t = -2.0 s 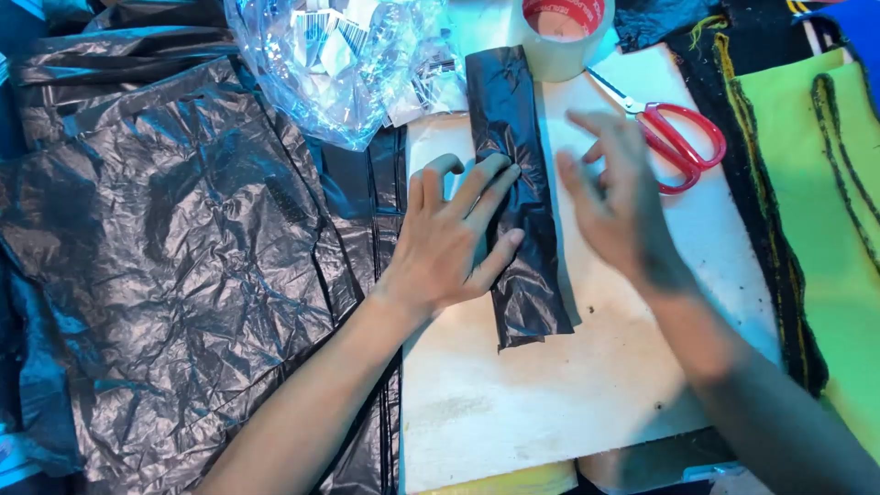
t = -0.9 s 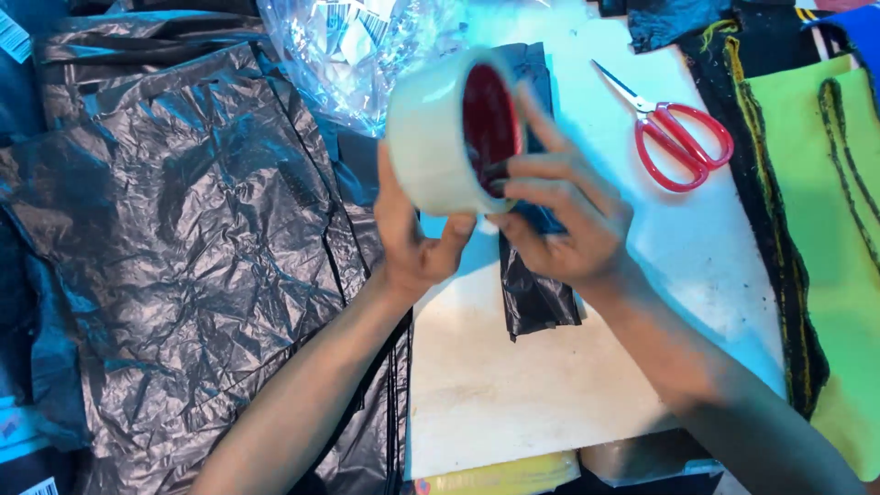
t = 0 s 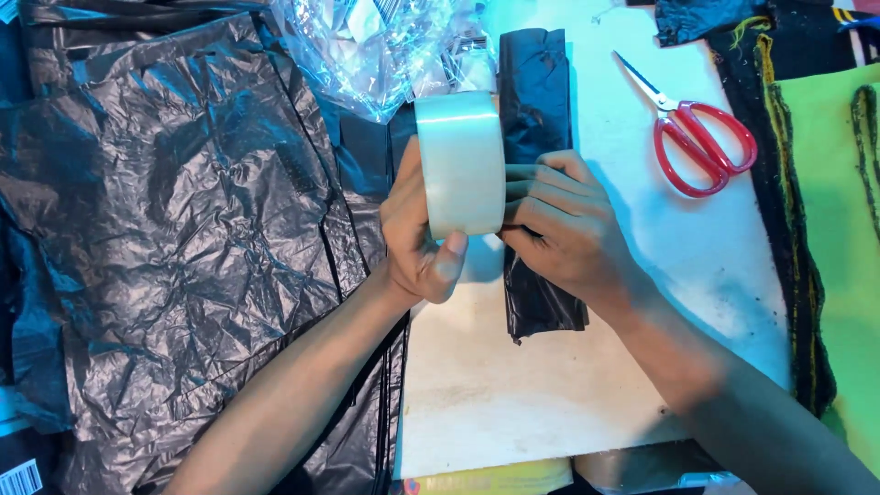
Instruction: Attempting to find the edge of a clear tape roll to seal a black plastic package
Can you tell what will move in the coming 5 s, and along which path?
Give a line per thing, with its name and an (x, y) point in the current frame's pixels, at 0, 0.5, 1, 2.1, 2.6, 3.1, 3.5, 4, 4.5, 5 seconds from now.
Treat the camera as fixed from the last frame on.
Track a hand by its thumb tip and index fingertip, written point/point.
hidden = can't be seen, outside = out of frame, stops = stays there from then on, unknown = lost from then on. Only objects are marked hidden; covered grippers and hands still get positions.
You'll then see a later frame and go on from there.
clear tape roll: (461, 164) (452, 159) (438, 163) (490, 180) (493, 180) (501, 175) (500, 181) (498, 176) stops
left hand: (456, 252)/(482, 195) (442, 226)/(470, 193) (422, 211)/(456, 187) (437, 178)/(517, 173) (458, 173)/(485, 191) (472, 179)/(486, 208) (467, 171)/(468, 207) (466, 173)/(501, 201) (444, 168)/(526, 163) (437, 174)/(511, 140)
right hand: (485, 210)/(496, 219) (481, 208)/(491, 219) (474, 221)/(479, 212) (511, 200)/(520, 144) (468, 241)/(492, 149) (504, 219)/(503, 131) (514, 188)/(512, 129) (473, 236)/(504, 138) (499, 204)/(507, 142) (469, 230)/(509, 127)

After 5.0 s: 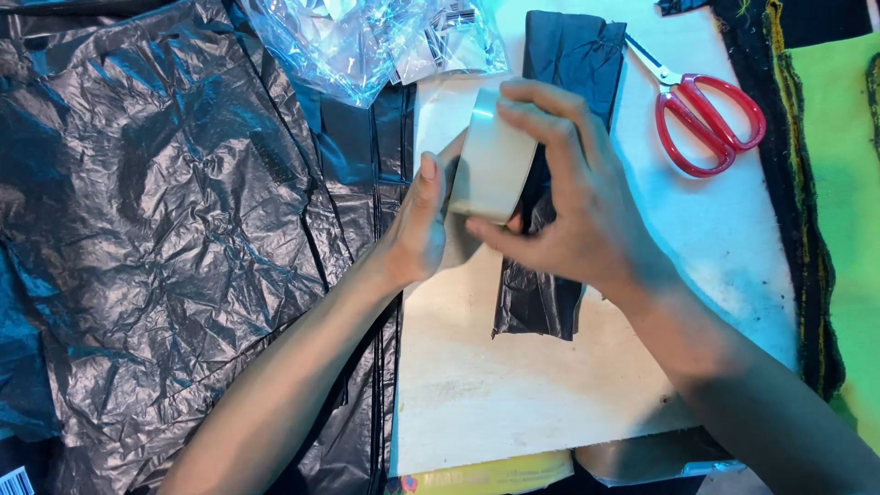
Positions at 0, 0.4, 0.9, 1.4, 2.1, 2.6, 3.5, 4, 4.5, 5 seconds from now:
clear tape roll: (495, 157) (510, 149) (511, 153) (513, 165) (522, 173) (521, 173) (524, 174) (525, 181) (519, 186) (513, 189)
left hand: (426, 163)/(507, 123) (462, 171)/(508, 174) (473, 184)/(520, 168) (475, 199)/(517, 193) (485, 218)/(510, 211) (487, 216)/(510, 212) (492, 219)/(522, 205) (507, 237)/(508, 235) (526, 256)/(515, 240) (527, 258)/(523, 235)
right hand: (463, 221)/(504, 109) (488, 185)/(520, 87) (498, 183)/(521, 91) (523, 163)/(527, 110) (523, 205)/(543, 127) (516, 217)/(539, 127) (536, 212)/(545, 141) (526, 234)/(548, 147) (537, 238)/(549, 153) (524, 238)/(539, 149)

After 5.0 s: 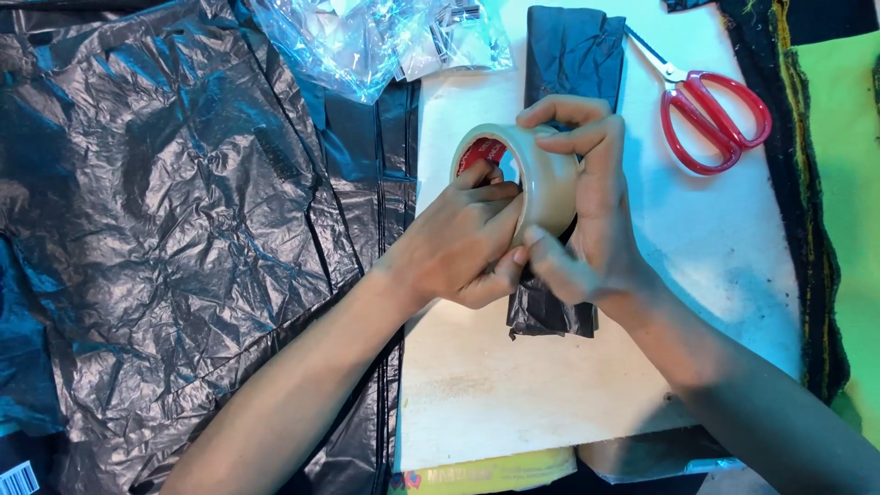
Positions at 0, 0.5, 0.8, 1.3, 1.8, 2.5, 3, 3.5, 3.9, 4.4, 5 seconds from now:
clear tape roll: (514, 186) (512, 187) (514, 184) (511, 179) (510, 174) (494, 144) (544, 123) (535, 140) (533, 145) (532, 150) (531, 152)
left hand: (528, 254)/(524, 231) (531, 256)/(519, 239) (528, 255)/(520, 234) (519, 244)/(505, 235) (512, 232)/(512, 215) (479, 179)/(468, 127) (530, 207)/(509, 109) (509, 199)/(540, 141) (502, 194)/(548, 141) (501, 210)/(552, 154) (498, 212)/(547, 172)
right hand: (526, 234)/(541, 145) (529, 231)/(537, 150) (542, 206)/(540, 147) (517, 220)/(537, 139) (514, 211)/(541, 139) (527, 198)/(525, 166) (551, 179)/(507, 178) (530, 216)/(487, 200) (531, 204)/(535, 249) (526, 235)/(522, 256) (533, 209)/(485, 190)

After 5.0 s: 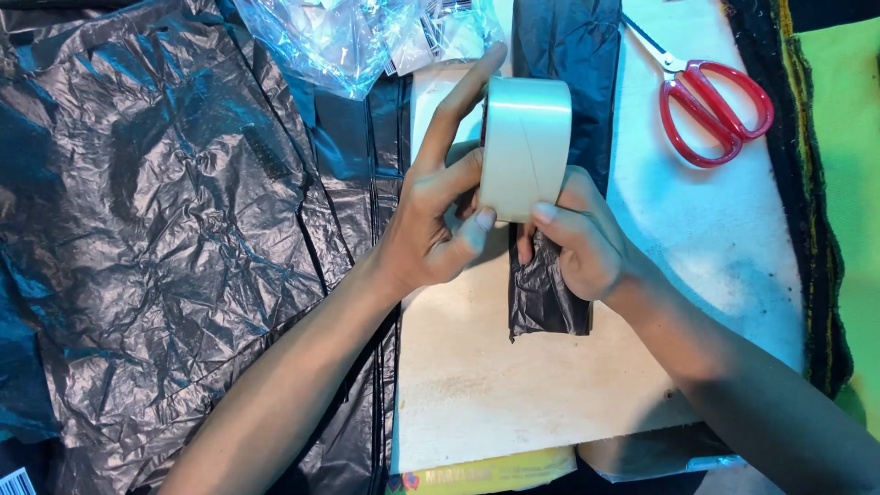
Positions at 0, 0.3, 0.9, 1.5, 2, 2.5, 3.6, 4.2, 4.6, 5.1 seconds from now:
left hand: (491, 214)/(542, 170) (489, 216)/(539, 178) (508, 221)/(531, 199) (510, 218)/(533, 178) (526, 228)/(525, 179) (524, 212)/(525, 186) (527, 210)/(522, 188) (537, 221)/(509, 193) (538, 223)/(511, 200) (536, 214)/(511, 194)
right hand: (528, 209)/(480, 188) (529, 211)/(474, 196) (535, 221)/(489, 194) (530, 209)/(511, 169) (539, 205)/(519, 183) (548, 202)/(514, 174) (545, 194)/(517, 181) (529, 205)/(513, 171) (517, 207)/(510, 173) (504, 215)/(501, 166)

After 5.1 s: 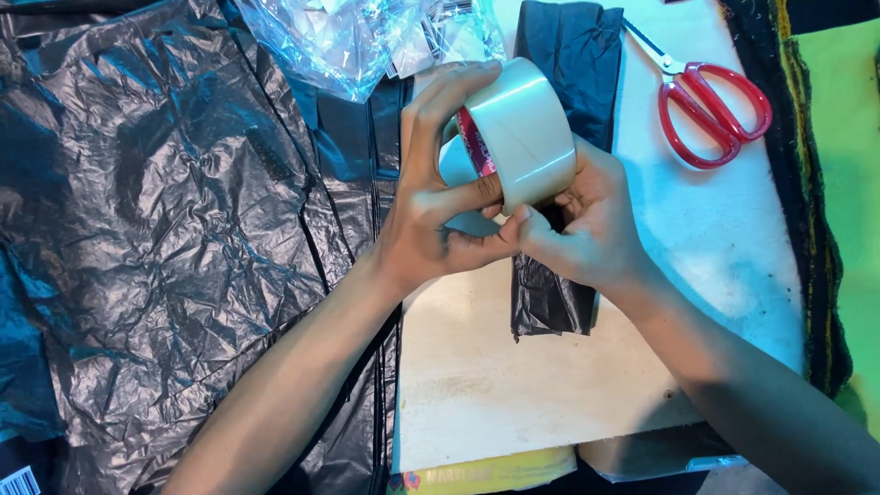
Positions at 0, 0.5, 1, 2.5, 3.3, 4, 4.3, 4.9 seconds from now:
clear tape roll: (517, 135) (518, 134) (516, 142) (517, 146) (517, 147) (523, 151) (526, 150) (530, 149)
left hand: (535, 213)/(510, 194) (540, 217)/(514, 192) (531, 224)/(453, 150) (514, 211)/(483, 81) (513, 212)/(482, 85) (535, 233)/(485, 77) (537, 229)/(487, 80) (540, 227)/(499, 88)
right hand: (504, 214)/(500, 166) (512, 213)/(505, 177) (550, 195)/(499, 195) (530, 218)/(481, 204) (532, 211)/(480, 194) (533, 213)/(484, 214) (544, 201)/(482, 202) (542, 206)/(484, 192)

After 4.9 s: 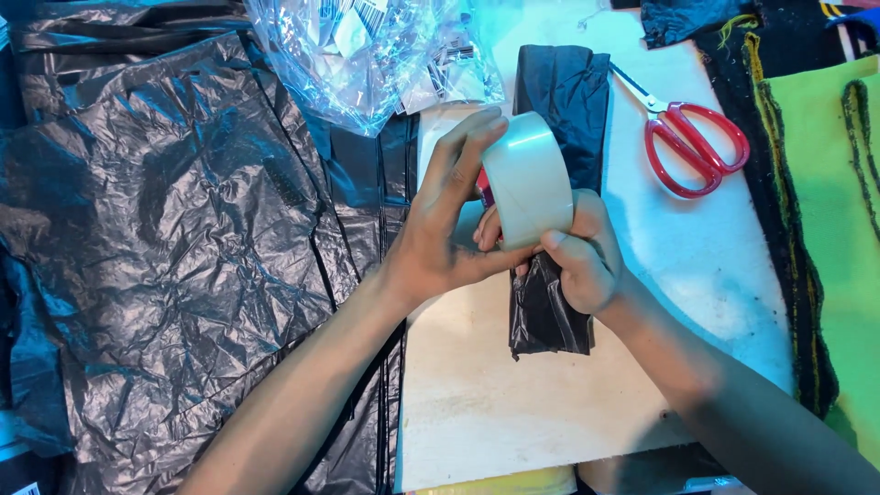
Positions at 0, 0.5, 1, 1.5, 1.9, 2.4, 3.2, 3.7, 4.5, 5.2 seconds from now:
clear tape roll: (525, 180) (526, 179) (522, 176) (506, 169) (500, 171) (503, 177) (498, 193) (503, 193) stops
left hand: (536, 250)/(497, 127) (534, 252)/(500, 131) (533, 250)/(494, 125) (509, 252)/(485, 137) (515, 241)/(482, 144) (518, 241)/(485, 159) (525, 266)/(486, 176) (523, 267)/(491, 179) (524, 245)/(498, 191) (520, 242)/(499, 193)
right hand: (536, 231)/(483, 217) (520, 243)/(485, 233) (509, 250)/(482, 234) (493, 250)/(506, 184) (504, 250)/(497, 200) (501, 258)/(501, 209) (525, 256)/(481, 239) (539, 248)/(535, 278) (552, 241)/(522, 269) (556, 241)/(531, 284)

